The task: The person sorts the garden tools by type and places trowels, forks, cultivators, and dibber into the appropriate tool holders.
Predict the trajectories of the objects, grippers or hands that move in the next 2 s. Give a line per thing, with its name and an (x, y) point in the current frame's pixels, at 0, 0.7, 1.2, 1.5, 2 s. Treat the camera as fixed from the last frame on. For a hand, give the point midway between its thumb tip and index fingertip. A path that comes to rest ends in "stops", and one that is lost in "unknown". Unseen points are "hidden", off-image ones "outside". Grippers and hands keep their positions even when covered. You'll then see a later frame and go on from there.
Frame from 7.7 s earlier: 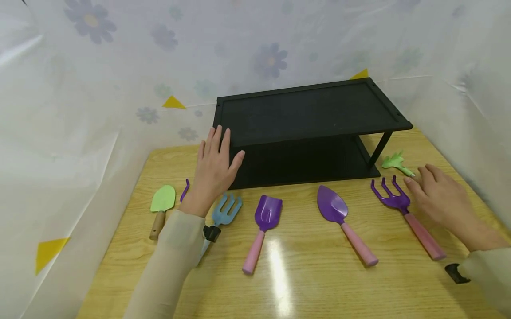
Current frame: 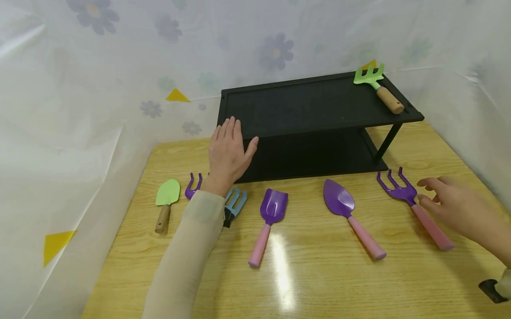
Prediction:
purple cultivator with pink handle: (414, 206) (413, 206) (413, 206) (413, 206) (421, 198)
right hand: (421, 193) (418, 212) (418, 216) (420, 214) (430, 208)

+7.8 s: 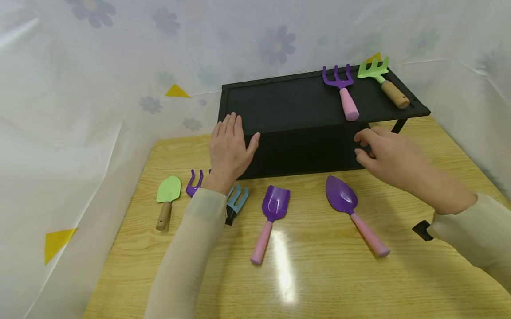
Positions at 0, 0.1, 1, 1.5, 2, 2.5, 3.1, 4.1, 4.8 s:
pointed purple trowel with pink handle: (354, 216) (354, 216) (354, 216) (355, 214) (360, 205) (375, 182) (380, 165) (374, 161) (373, 160)

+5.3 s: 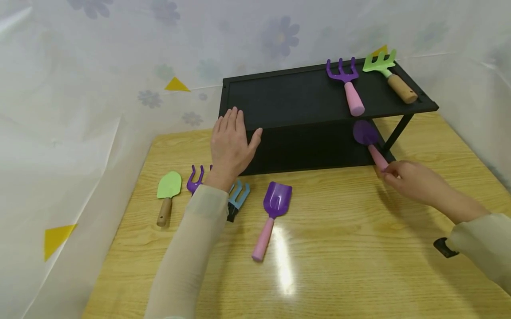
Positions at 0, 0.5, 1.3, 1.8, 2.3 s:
pointed purple trowel with pink handle: (372, 148) (369, 140) stops
right hand: (385, 174) (381, 167) (404, 154) (426, 102) (395, 90)

